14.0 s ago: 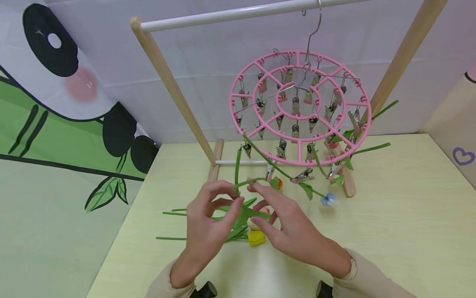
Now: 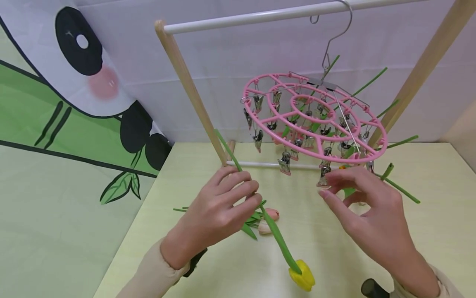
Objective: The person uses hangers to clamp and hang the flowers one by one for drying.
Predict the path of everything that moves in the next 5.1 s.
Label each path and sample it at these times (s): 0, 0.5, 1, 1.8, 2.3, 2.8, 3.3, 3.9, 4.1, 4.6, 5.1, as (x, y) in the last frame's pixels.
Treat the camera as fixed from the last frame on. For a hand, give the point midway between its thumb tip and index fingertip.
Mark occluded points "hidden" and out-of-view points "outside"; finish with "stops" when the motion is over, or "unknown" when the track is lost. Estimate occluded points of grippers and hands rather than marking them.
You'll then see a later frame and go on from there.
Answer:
yellow tulip: (265, 213) (271, 214) (274, 216) (280, 211) (273, 207) (270, 200) (269, 201) (271, 203) (272, 202) (277, 199) (283, 203)
left hand: (250, 197) (259, 200) (264, 204) (259, 200) (262, 197) (259, 191) (257, 191) (259, 192) (259, 191) (263, 187) (268, 185)
right hand: (314, 189) (280, 207) (265, 215) (271, 212) (265, 210) (288, 190) (315, 183) (313, 178) (313, 178) (321, 175) (325, 178)

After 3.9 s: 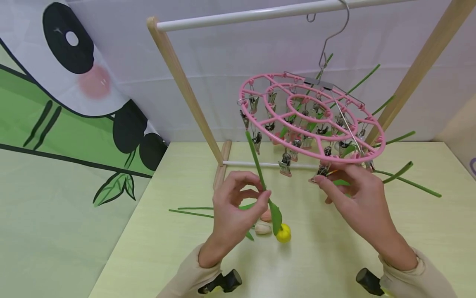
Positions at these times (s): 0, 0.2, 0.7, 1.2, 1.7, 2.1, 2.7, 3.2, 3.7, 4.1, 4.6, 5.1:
yellow tulip: (270, 200) (270, 200) (277, 196) (281, 200) (289, 200) (297, 199) (300, 200) (306, 200) (305, 198) (312, 196) (332, 191) (340, 190)
left hand: (257, 189) (258, 189) (262, 185) (267, 182) (276, 179) (284, 177) (287, 179) (292, 180) (288, 179) (279, 189) (260, 198) (236, 206)
right hand: (311, 175) (311, 175) (318, 172) (323, 175) (320, 179) (317, 184) (315, 186) (317, 187) (315, 184) (320, 178) (334, 175) (350, 186)

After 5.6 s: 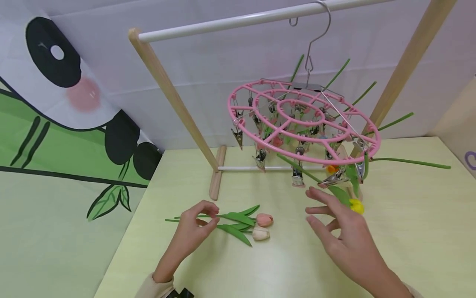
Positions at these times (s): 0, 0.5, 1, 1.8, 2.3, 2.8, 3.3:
left hand: (213, 215) (204, 220) (197, 221) (192, 225) stops
right hand: (301, 202) (296, 193) (301, 186) (307, 174) (308, 174) (312, 177) unknown

